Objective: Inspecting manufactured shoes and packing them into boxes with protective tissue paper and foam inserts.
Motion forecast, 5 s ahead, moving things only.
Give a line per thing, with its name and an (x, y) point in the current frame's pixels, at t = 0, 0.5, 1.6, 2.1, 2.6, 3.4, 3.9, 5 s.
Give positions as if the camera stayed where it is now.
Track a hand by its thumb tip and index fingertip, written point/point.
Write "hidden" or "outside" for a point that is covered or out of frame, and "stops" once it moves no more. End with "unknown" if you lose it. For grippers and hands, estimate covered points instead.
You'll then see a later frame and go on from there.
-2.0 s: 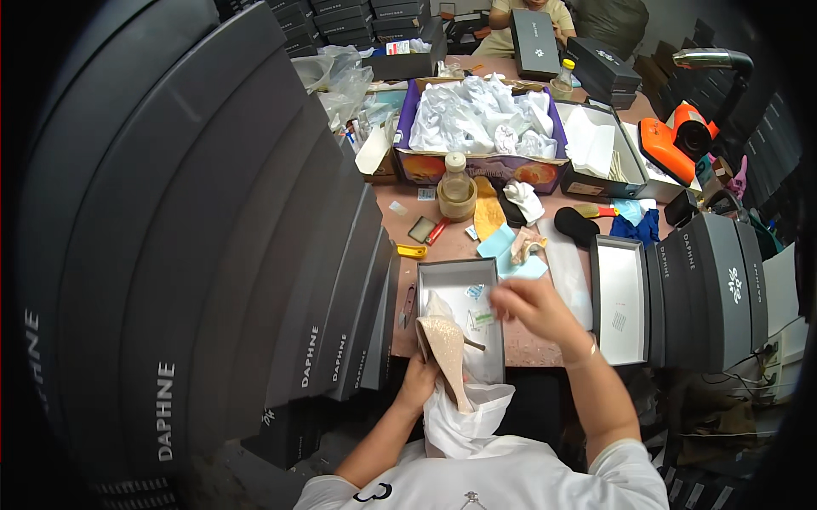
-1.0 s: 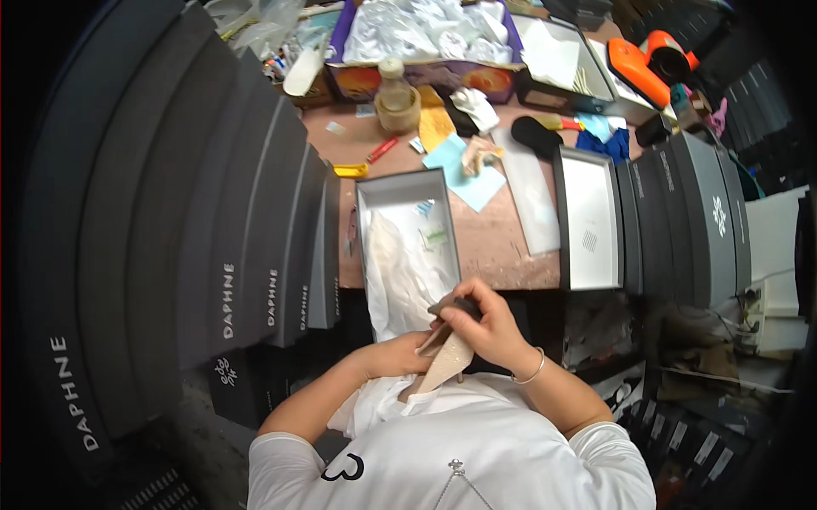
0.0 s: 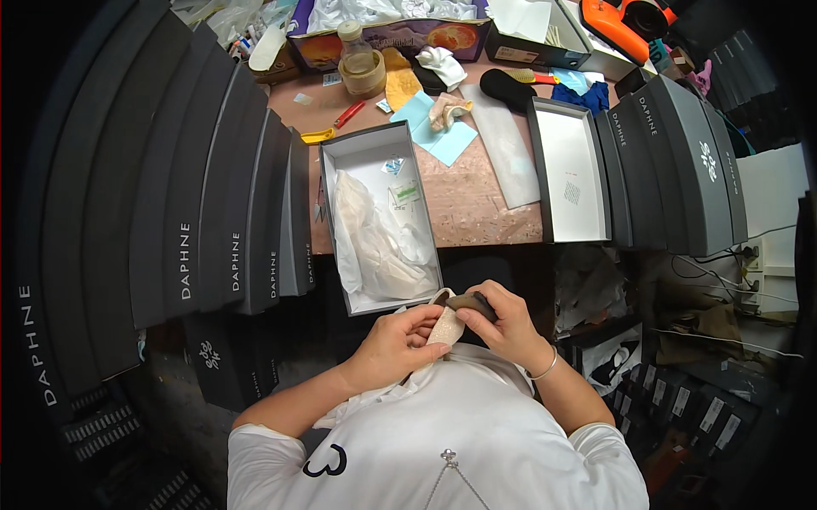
beige glitter high-heel shoe: (443, 329) (448, 329) (440, 323) (439, 329) (439, 321) (429, 334) (420, 349) (426, 319)
white tissue shoe wrap: (370, 398) (379, 392) (375, 381) (372, 379) (385, 375) (383, 378) (374, 381) (370, 375)
small olive sanding pad: (470, 303) (500, 279) (472, 269) (439, 307) (470, 301) (435, 296) hidden (436, 276)
left hand: (448, 346)/(450, 313) (444, 342)/(453, 318) (434, 341)/(441, 316) (433, 345)/(443, 317) (432, 338)/(438, 307) (427, 339)/(438, 314) (428, 341)/(439, 321) (415, 335)/(426, 308)
right hand: (461, 314)/(466, 297) (499, 292)/(494, 286) (472, 292)/(466, 285) (466, 305)/(459, 300) (472, 316)/(479, 302) (433, 307)/(442, 301) (428, 312)/(440, 305) (455, 283)/(456, 275)

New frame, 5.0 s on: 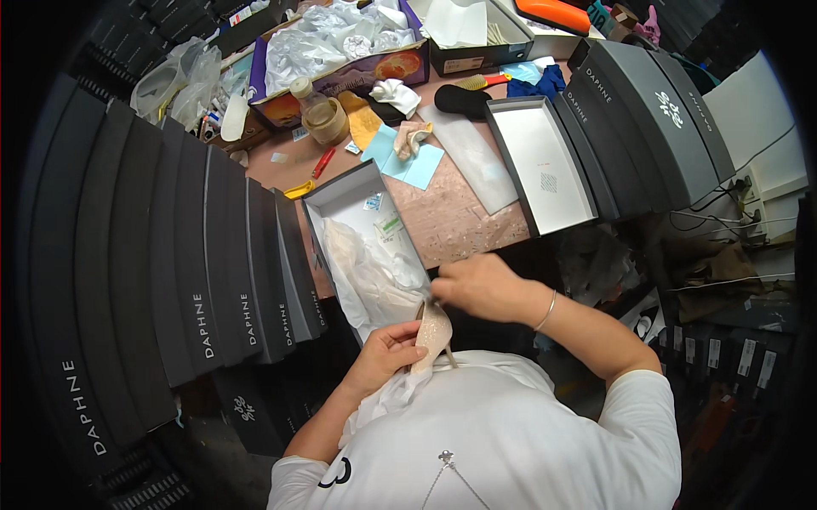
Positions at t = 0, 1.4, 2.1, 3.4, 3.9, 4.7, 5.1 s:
beige glitter high-heel shoe: (431, 337) (422, 294) (414, 280) (322, 288) (355, 233) (372, 239) (380, 220)
white tissue shoe wrap: (389, 398) (354, 238) (335, 268) (325, 271) (351, 218) (357, 233) (361, 210)
small olive sanding pad: (433, 296) (379, 161) stops
gray shoebox lid with logo: (541, 166) (541, 166) (541, 166) (541, 166) (541, 166) (541, 166) (548, 129)
left hand: (424, 354)/(429, 327) (352, 274)/(340, 260) (346, 268)/(341, 249) (316, 291)/(293, 252) (332, 233)/(344, 222) (331, 290)/(300, 267) (398, 209)/(375, 226)
right hand: (450, 298)/(449, 290) (447, 307)/(432, 290) (480, 249)/(437, 273) (452, 298)/(435, 267) (367, 275)/(369, 223) (466, 180)/(477, 152) (548, 179)/(552, 180)

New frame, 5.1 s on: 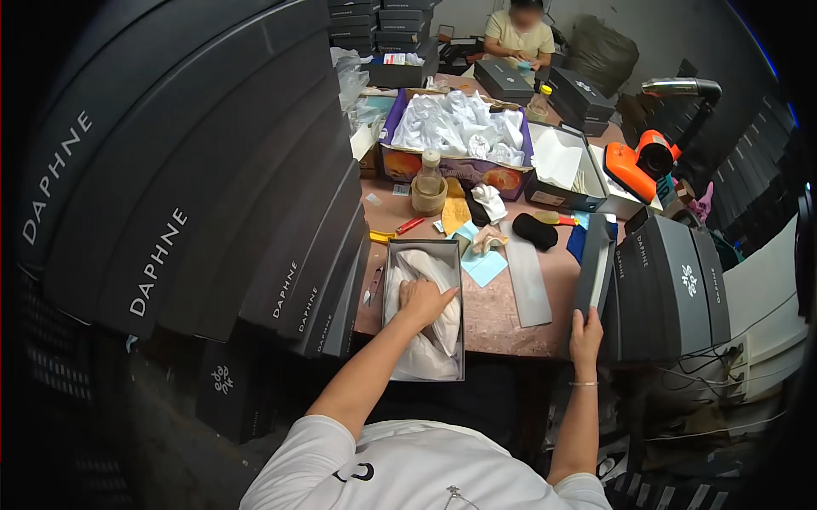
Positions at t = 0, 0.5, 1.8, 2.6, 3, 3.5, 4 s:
gray shoebox base: (424, 312) (397, 321) (503, 277) (688, 269) (701, 270) (711, 279) (711, 279)
gray shoebox lid with logo: (592, 274) (455, 304) (442, 237) (753, 283) (736, 270) stops
left hand: (455, 291)/(428, 296) (396, 285)/(402, 281) (482, 318)/(526, 316) (610, 394)/(635, 297) (513, 361)/(528, 314) (460, 367)/(469, 340) (425, 377)/(427, 343)
right hand: (578, 313)/(580, 315) (497, 332)/(493, 316) (541, 398)/(543, 362) (724, 386)/(723, 358) (742, 318)/(742, 329) (596, 351)/(599, 337) unknown

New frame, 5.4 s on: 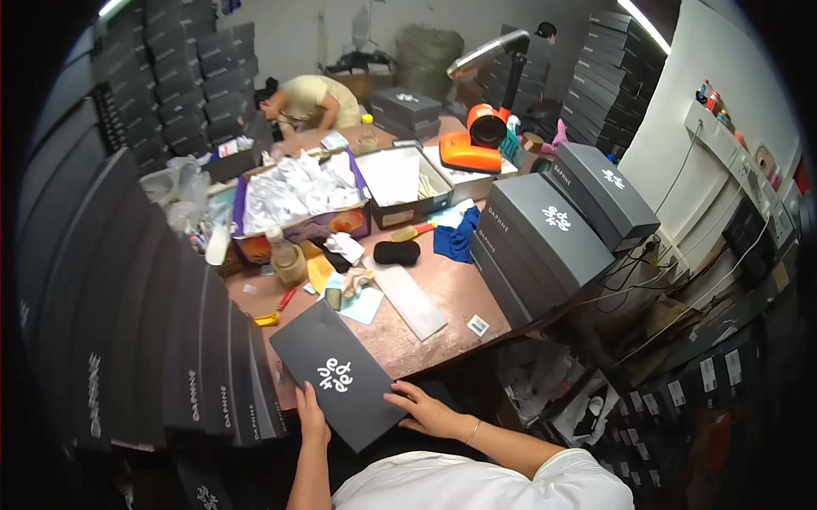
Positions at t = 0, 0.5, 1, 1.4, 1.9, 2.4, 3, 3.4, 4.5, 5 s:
gray shoebox lid with logo: (338, 374) (371, 357) (286, 375) (308, 372) stops
black pointed high-heel shoe: hidden hidden (360, 336) (360, 336) (377, 316) (334, 404) (307, 373) (327, 373) (323, 381) (328, 384)
white tissue stuffing wad: hidden hidden (363, 337) (363, 337) (381, 324) (321, 371) (334, 353) (332, 368) (316, 371) (325, 371)
left hand: (305, 379)/(310, 370) (336, 367)/(325, 358) (280, 391)/(260, 363) (307, 375)/(292, 351) (383, 380)/(381, 369) (293, 368)/(328, 360) (287, 366)/(302, 354) (325, 373)/(315, 358) (325, 386)/(319, 375) (342, 400)/(330, 381)
right hand: (404, 417)/(391, 387) (407, 358)/(408, 341) (344, 406)/(334, 381) (390, 394)/(384, 380) (386, 305)/(380, 295) (321, 375)/(311, 355) (347, 351)/(335, 343) (339, 383)/(334, 363) (338, 385)/(325, 376) (334, 371)/(317, 333)

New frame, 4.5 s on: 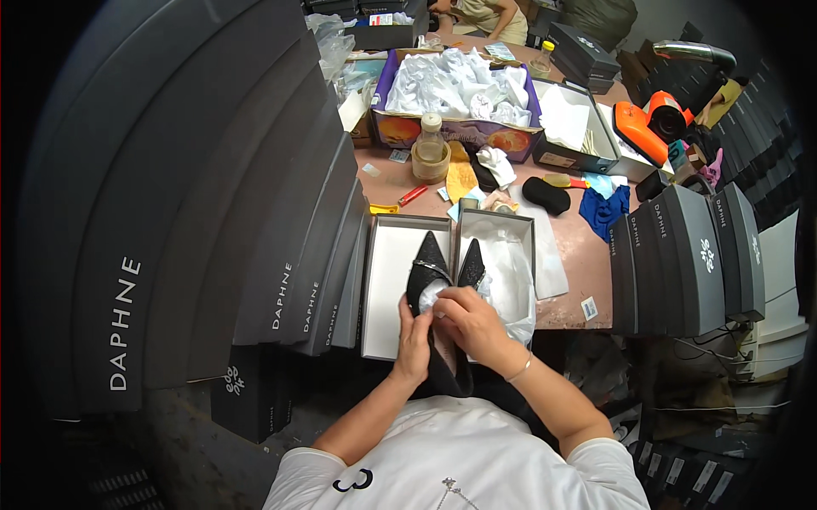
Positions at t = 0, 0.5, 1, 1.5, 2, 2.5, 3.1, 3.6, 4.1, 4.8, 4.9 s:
black pointed high-heel shoe: (435, 310) (447, 320) (435, 301) (433, 289) (433, 289) (433, 289) (433, 289) (433, 289) (424, 276) (409, 285) (404, 283)
black pointed high-heel shoe: (474, 274) (474, 274) (474, 274) (459, 283) (456, 306) (463, 304) (455, 305) (476, 320) (465, 298) (471, 298) (471, 288)
white tissue stuffing wad: (433, 296) (439, 297) (426, 279) hidden hidden hidden hidden (435, 262) (424, 256) (402, 263) hidden
white tissue stuffing wad: hidden hidden hidden (465, 276) (463, 290) (473, 314) (459, 292) (484, 289) (472, 276) (474, 274) (474, 263)
left hand: (428, 311)/(421, 293) (441, 333)/(433, 306) (417, 302)/(409, 279) (436, 284)/(462, 278) (431, 296)/(454, 288) (467, 308)/(462, 284) (452, 307)/(454, 291) (477, 329)/(479, 314) (411, 287)/(393, 260) (411, 316)/(393, 281) (401, 311)/(384, 277)
right hand: (446, 317)/(438, 303) (447, 298)/(445, 250) (445, 314)/(469, 253) (469, 334)/(475, 321) (459, 307)/(467, 279) (493, 307)/(484, 289) (459, 306)/(473, 298) (479, 296)/(494, 244) (476, 275)/(490, 242) (482, 305)/(497, 276) (490, 297)/(499, 271)

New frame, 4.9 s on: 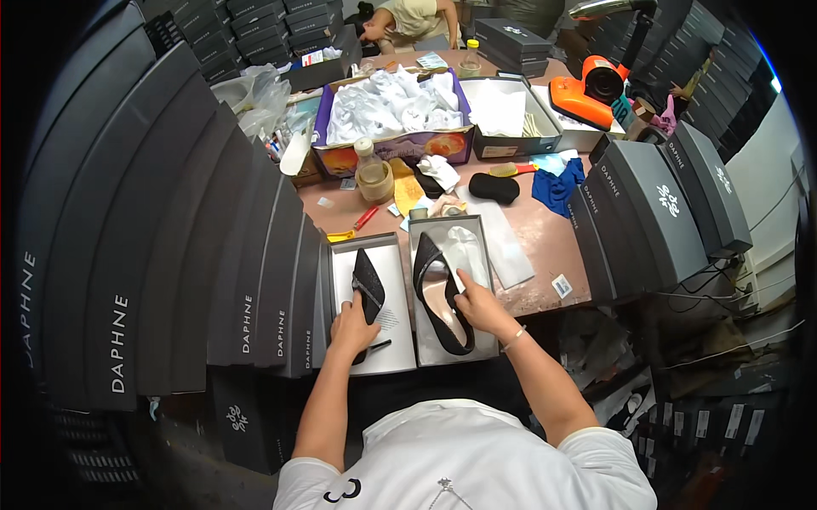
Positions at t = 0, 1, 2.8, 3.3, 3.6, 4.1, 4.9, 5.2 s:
black pointed high-heel shoe: (365, 300) (368, 307) (378, 294) (404, 360) (406, 363) (399, 359) (369, 325) (375, 317)
black cleaning sponge: (493, 187) (493, 187) (387, 297) (392, 373) (387, 375) (377, 370) (410, 356) (398, 367)
left hand: (376, 327)/(356, 299) (336, 305)/(397, 314) (360, 289)/(410, 296) (369, 343)/(413, 343) (364, 342)/(413, 345) (359, 338)/(405, 338) (354, 321)/(396, 330) (359, 312)/(398, 321)
right hand: (456, 297)/(462, 271) (463, 231)/(462, 222) (405, 256)/(407, 246) (393, 384)/(405, 377) (394, 365)/(401, 360) (389, 385)/(391, 379) (428, 368)/(422, 358) (424, 380)/(406, 373)

